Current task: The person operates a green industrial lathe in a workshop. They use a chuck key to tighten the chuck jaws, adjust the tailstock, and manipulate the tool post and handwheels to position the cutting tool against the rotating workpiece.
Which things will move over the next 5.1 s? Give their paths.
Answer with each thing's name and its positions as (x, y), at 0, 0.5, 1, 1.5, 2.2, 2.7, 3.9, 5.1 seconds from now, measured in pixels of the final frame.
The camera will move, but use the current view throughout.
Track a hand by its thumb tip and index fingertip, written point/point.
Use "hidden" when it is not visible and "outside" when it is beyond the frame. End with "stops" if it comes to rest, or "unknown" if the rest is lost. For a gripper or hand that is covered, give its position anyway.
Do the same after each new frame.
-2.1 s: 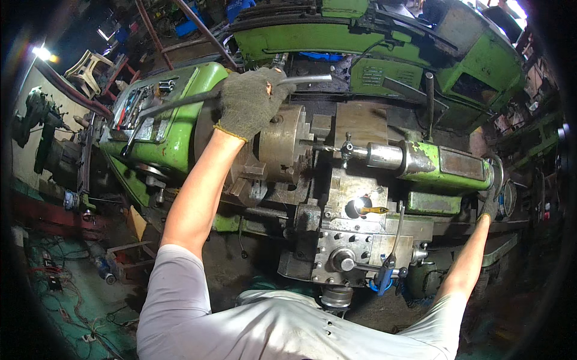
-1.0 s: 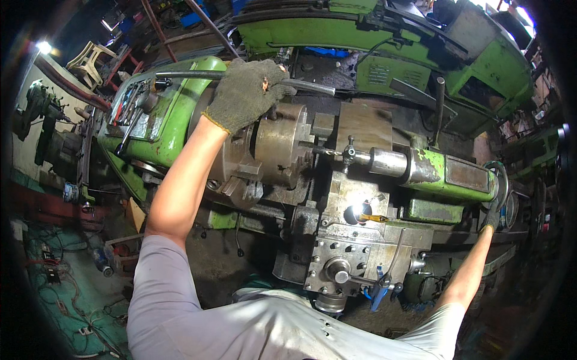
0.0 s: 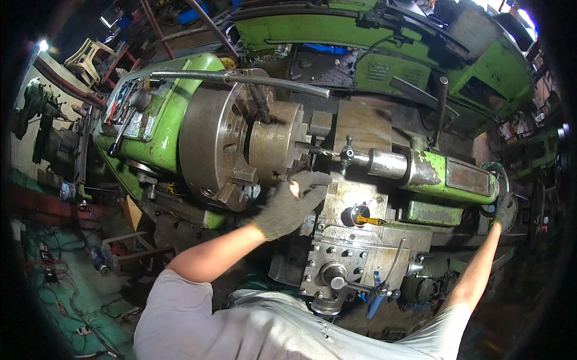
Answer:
long-handled steel chuck key: (240, 78) (240, 78) (240, 78) (240, 78) (240, 78) (240, 78) (296, 61) (294, 79)
tailstock handwheel: (497, 189) (499, 191) (500, 191) (498, 188) (510, 196) (499, 190) (497, 199) (497, 199)
left hand: (323, 187)/(327, 177) (313, 151)/(323, 147) (315, 152)/(321, 156) (313, 154)/(320, 158) (320, 154)/(324, 152) (319, 157)/(323, 157) (295, 95)/(307, 69) (259, 91)/(258, 86)
right hand: (508, 193)/(512, 197) (507, 179)/(505, 187) (504, 175)/(506, 185) (509, 182)/(509, 187) (510, 202)/(515, 200) (505, 199)/(509, 196) (461, 233)/(486, 208) (345, 77)/(356, 61)

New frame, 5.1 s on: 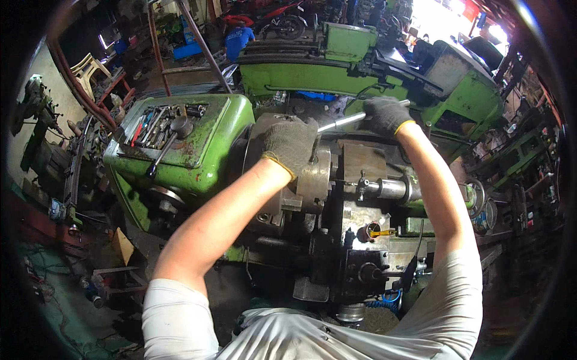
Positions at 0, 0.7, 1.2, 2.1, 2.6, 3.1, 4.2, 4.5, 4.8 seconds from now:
long-handled steel chuck key: (329, 126) (327, 129) (343, 130) (341, 134) (342, 139) (349, 135) (180, 264) (193, 253) (198, 251)
left hand: (308, 134)/(305, 130) (293, 130)/(286, 126) (306, 131)/(297, 125) (304, 126)/(300, 120) (309, 125)/(305, 120) (317, 126)/(315, 120) (198, 258)/(194, 259) (212, 253)/(206, 251) (213, 250)/(211, 246)
right hand: (363, 125)/(369, 113) (398, 144)/(412, 136) (413, 146)/(426, 141) (415, 164)/(430, 166) (411, 173)/(432, 177) (422, 171)/(438, 173) (369, 341)/(374, 342) (360, 338)/(362, 340) (342, 350)/(349, 346)

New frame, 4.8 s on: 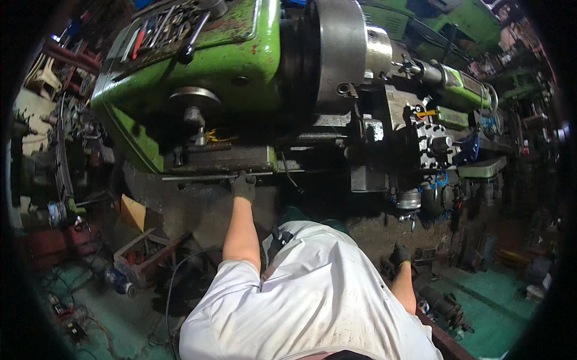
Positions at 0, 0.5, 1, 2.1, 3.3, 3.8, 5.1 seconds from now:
large round steel lathe chuck: (347, 54) (347, 54) (347, 54) (347, 54) (347, 54) (352, 50) (361, 47)
chrome gear lever with black knob: (194, 39) (194, 39) (194, 39) (200, 34) (214, 30) (204, 33) (180, 34)
left hand: (243, 169)/(239, 166) (243, 164)/(237, 164) (332, 62)/(312, 48) (280, 20)/(248, 8) (224, 41)/(193, 44) (325, 15)/outside (196, 41)/(173, 38)
right hand: (390, 253)/(394, 247) (376, 262)/(381, 253) (470, 172)/(471, 171) (473, 140)/(474, 143) (409, 205)/(410, 202) (403, 224)/(403, 223) (398, 232)/(401, 226)

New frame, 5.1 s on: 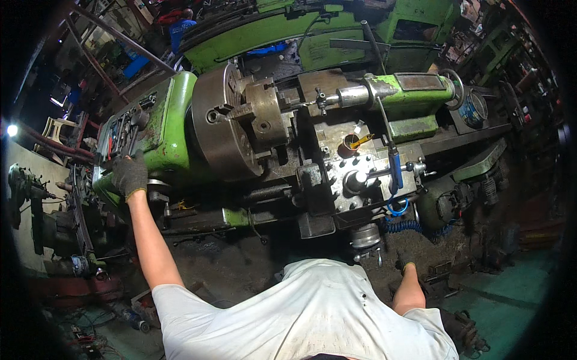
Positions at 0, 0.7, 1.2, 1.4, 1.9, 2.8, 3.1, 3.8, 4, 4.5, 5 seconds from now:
chrome gear lever with black knob: (131, 147) (146, 142) stops
left hand: (142, 148)/(130, 147) (185, 123)/(153, 118) (238, 113)/(204, 102) (255, 174)/(243, 170) (271, 233)/(276, 234) (248, 218)/(256, 217) (251, 219)/(261, 221) (278, 252)/(277, 253) (301, 258)/(302, 257) (310, 270)/(305, 270) (300, 252)/(296, 253)
right hand: (397, 262)/(401, 255) (405, 246)/(407, 245) (398, 263)/(402, 256) (399, 259)/(401, 254) (408, 257)/(412, 256) (393, 260)/(395, 262) (393, 262)/(398, 261) (405, 267)/(408, 265) (407, 265)/(408, 258) (412, 242)/(412, 235) (403, 261)/(405, 254)

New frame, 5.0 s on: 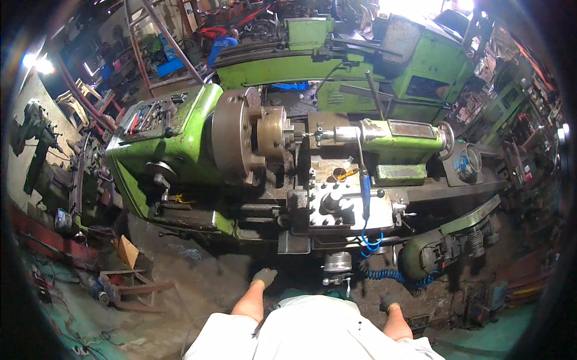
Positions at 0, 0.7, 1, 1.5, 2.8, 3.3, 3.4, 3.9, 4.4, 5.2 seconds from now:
left hand: (275, 271)/(272, 273) (297, 285)/(296, 285) (292, 288)/(291, 289) (295, 287)/(294, 287) (290, 298)/(289, 297) (279, 285)/(281, 284) (274, 283)/(275, 283) (284, 283)/(284, 283) (245, 264)/(254, 261) (244, 237)/(242, 236)
right hand: (375, 302)/(379, 296) (388, 292)/(390, 285) (390, 283)/(390, 285) (391, 279)/(392, 282) (390, 282)/(392, 285) (381, 306)/(383, 304) (373, 308)/(376, 307) (376, 311)/(378, 312) (377, 308)/(378, 309) (384, 308)/(388, 308)

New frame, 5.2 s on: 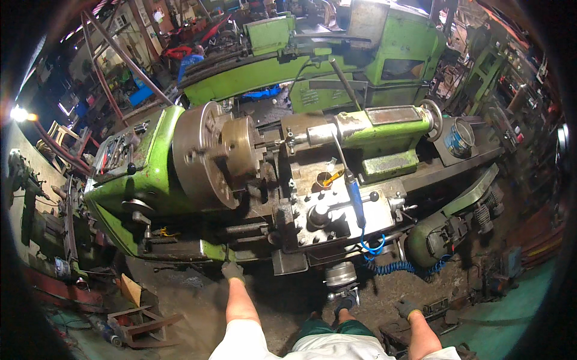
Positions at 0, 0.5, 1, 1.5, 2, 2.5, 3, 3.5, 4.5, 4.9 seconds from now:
thin bent spindle lever with ball knob: (226, 256) (227, 253) (225, 252) (227, 253) (226, 252) (238, 262) (243, 266) stops
blue air blow gun: (355, 198) (355, 198) (355, 198) (355, 198) (355, 198) (355, 198) (347, 198) (356, 268) (303, 160) (302, 160)
left hand: (234, 261)/(232, 260) (239, 267)/(229, 263) (233, 261)/(233, 261) (234, 264)/(231, 262) (234, 261)/(228, 259) (263, 279)/(257, 283) (279, 297)/(277, 299) (207, 239)/(240, 213) (352, 216)/(339, 200) (348, 215)/(337, 199)
right hand: (396, 305)/(399, 304) (414, 282)/(416, 281) (412, 265)/(416, 263) (415, 271)/(418, 268) (417, 215)/(419, 209) (371, 185)/(378, 172) (343, 222)/(347, 187) (360, 288)/(348, 274) (304, 163)/(303, 154) (306, 165)/(306, 156)

